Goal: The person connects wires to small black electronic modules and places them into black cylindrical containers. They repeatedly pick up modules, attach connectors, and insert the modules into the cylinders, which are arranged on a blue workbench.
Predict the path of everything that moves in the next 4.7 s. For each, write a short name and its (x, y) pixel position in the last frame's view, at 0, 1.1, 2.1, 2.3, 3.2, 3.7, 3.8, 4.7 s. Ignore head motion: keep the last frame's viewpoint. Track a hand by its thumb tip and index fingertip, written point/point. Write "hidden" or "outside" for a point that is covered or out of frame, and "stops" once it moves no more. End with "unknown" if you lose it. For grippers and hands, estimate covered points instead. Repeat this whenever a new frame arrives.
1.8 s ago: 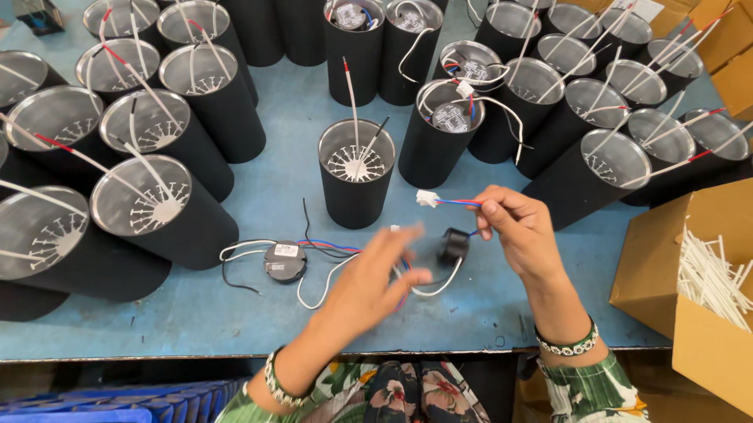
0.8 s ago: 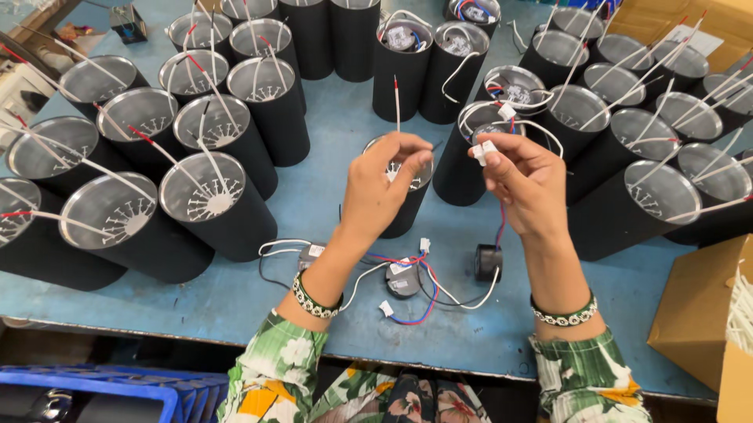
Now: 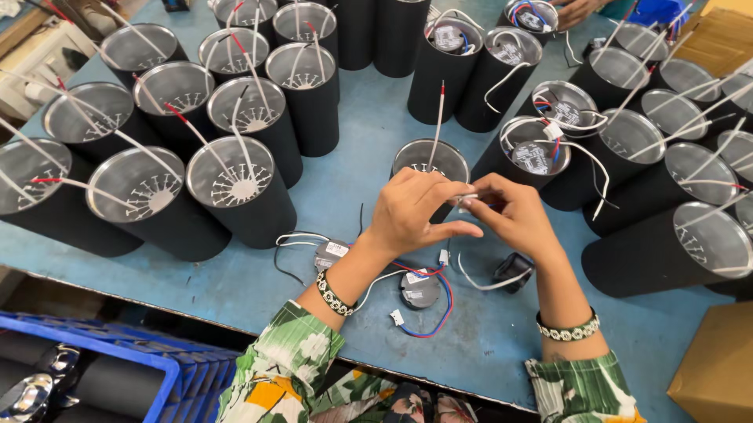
black cylindrical housing with wires: (429, 170) (438, 192) (554, 43) (564, 17) outside outside outside outside
left hand: (478, 224)/(463, 187) (396, 152)/(413, 154) (361, 130)/(376, 137) (368, 134)/(378, 138) (382, 146)/(393, 151) (384, 147)/(394, 152) (385, 148)/(394, 154) (396, 160)/(400, 162)
right hand: (469, 203)/(469, 197) (408, 246)/(457, 170) outside/(547, 14) outside outside outside outside outside

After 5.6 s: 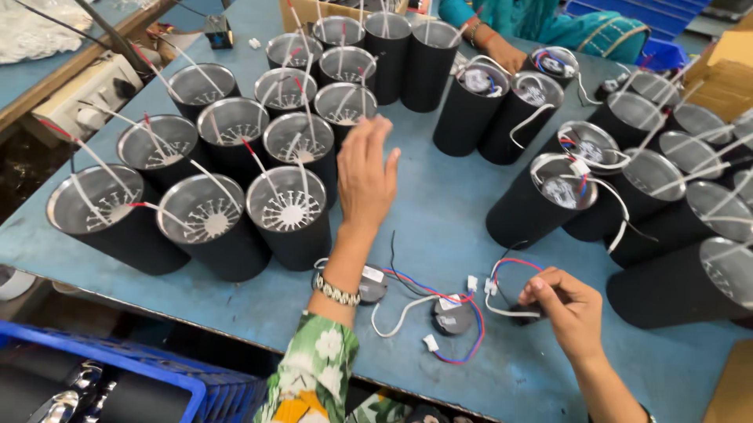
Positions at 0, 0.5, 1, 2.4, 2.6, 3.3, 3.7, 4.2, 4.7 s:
round black driver module with wires: (526, 309) (553, 286) (563, 324) (574, 307) (571, 304) (577, 297) (583, 301) (571, 303) (573, 306)
black cylindrical housing with wires: (345, 120) (365, 142) (483, 258) (477, 221) stops
left hand: (395, 151)/(383, 126) (380, 141)/(395, 126) (467, 227)/(466, 215) (524, 246)/(526, 235) (520, 242)/(521, 232) (518, 240)/(520, 233) (519, 246)/(520, 237) stops
right hand: (534, 279)/(530, 288) (572, 264)/(568, 266) (563, 278)/(557, 273) (534, 260)/(530, 244) (537, 255)/(527, 240) (537, 246)/(521, 245) (540, 258)/(527, 247) (530, 259)/(528, 248) (526, 254)/(530, 243)

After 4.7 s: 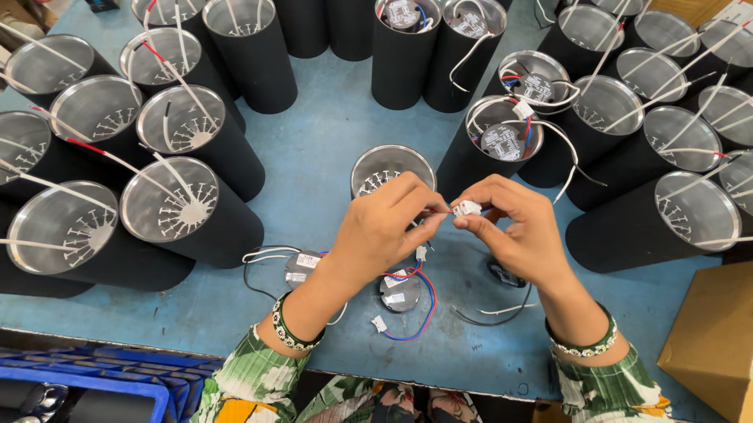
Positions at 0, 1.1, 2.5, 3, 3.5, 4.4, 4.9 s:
round black driver module with wires: (507, 270) (508, 267) (503, 276) (451, 222) (404, 172) stops
left hand: (442, 218)/(437, 208) (394, 204)/(430, 189) (417, 219)/(411, 209) (422, 219)/(415, 216) (384, 189)/(375, 160) (319, 146)/(322, 139) (355, 188)/(356, 186)
right hand: (455, 219)/(458, 205) (493, 180)/(483, 175) (443, 220)/(442, 213) (444, 221)/(445, 217) (492, 253)/(508, 205) (489, 201)/(490, 205) outside/(356, 411)

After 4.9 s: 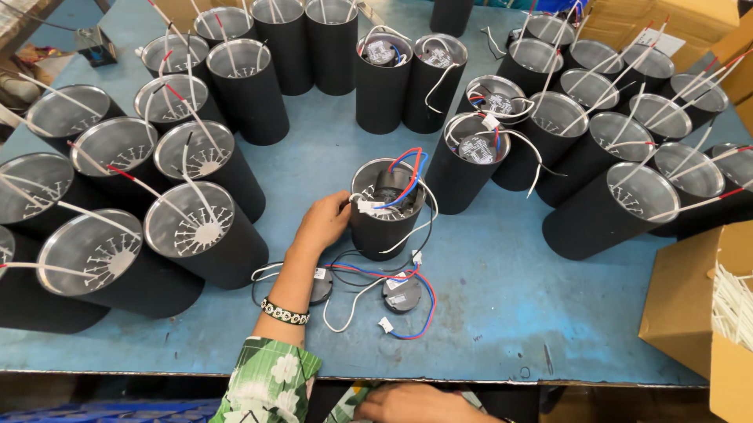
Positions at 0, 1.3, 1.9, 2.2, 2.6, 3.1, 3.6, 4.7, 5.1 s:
round black driver module with wires: (394, 183) (394, 183) (453, 146) (554, 250) (529, 301) (485, 223) (456, 205) (489, 214) (472, 254)
left hand: (350, 204)/(350, 203) (349, 208)/(355, 193) (344, 187)/(345, 178) (421, 280)/(414, 248) (539, 287)/(546, 252) (493, 277)/(483, 272) (455, 256)/(451, 246) (459, 249)/(465, 203) (398, 262)/(448, 154)
right hand: outside/(367, 418) (457, 225)/(456, 212) (440, 167)/(467, 134) (543, 261)/(557, 229) (552, 328)/(541, 280) (520, 213)/(478, 203) (473, 230)/(455, 172) (531, 252)/(484, 185) (462, 313)/(481, 237)

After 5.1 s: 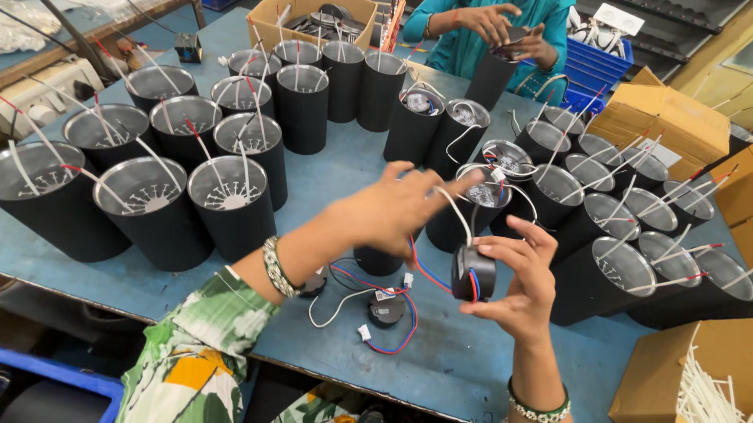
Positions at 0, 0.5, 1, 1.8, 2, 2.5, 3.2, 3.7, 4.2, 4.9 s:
round black driver module with wires: (473, 273) (511, 255) (500, 281) (495, 281) (491, 265) (527, 260) (456, 236) (439, 193) (416, 183) (407, 212)
left hand: (408, 263)/(473, 178) (407, 241)/(424, 197) (456, 251)/(464, 234) (495, 225)/(502, 214) (489, 240)/(504, 230) (420, 237)/(444, 233) (433, 207)/(442, 189) (414, 207)/(422, 161) (404, 190)/(406, 150) (399, 208)/(432, 198)
right hand: (455, 308)/(485, 247) (550, 277)/(504, 220) (556, 295)/(489, 239) (534, 311)/(509, 212) (521, 291)/(491, 205) (547, 301)/(533, 213) (433, 257)/(453, 205) (417, 219)/(439, 165) (398, 200)/(425, 160) (420, 238)/(425, 205)

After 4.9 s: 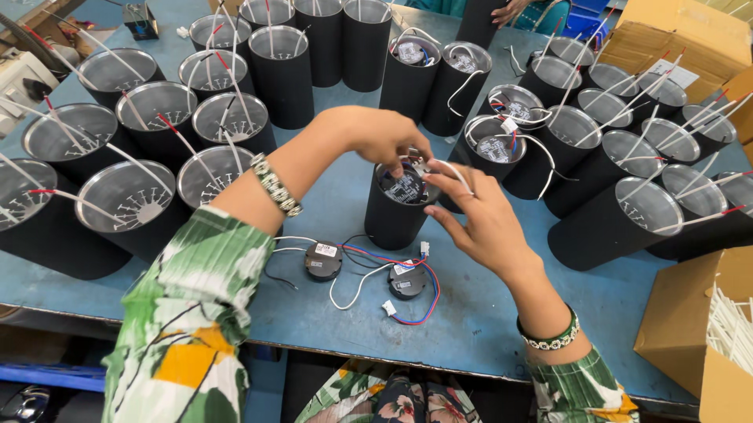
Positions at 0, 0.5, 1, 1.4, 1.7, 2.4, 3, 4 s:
round black driver module with wires: (406, 183) (404, 181) (403, 196) (407, 182) (407, 182) (406, 188) (426, 120) (439, 88)
black cylindrical housing with wires: (400, 204) (400, 204) (397, 213) (403, 204) (405, 199) (405, 208) (422, 143) (430, 123)
left hand: (396, 180)/(430, 163) (399, 157)/(413, 138) (394, 201)/(391, 165) (406, 219)/(411, 148) (405, 219)/(407, 151) (388, 239)/(380, 145) (436, 159)/(403, 110) (252, 225)/(228, 200)
right hand: (425, 212)/(426, 175) (402, 217)/(411, 173) (400, 229)/(413, 182) (408, 226)/(415, 172) (410, 225)/(414, 179) (471, 259)/(475, 231) (459, 273)/(456, 265) outside

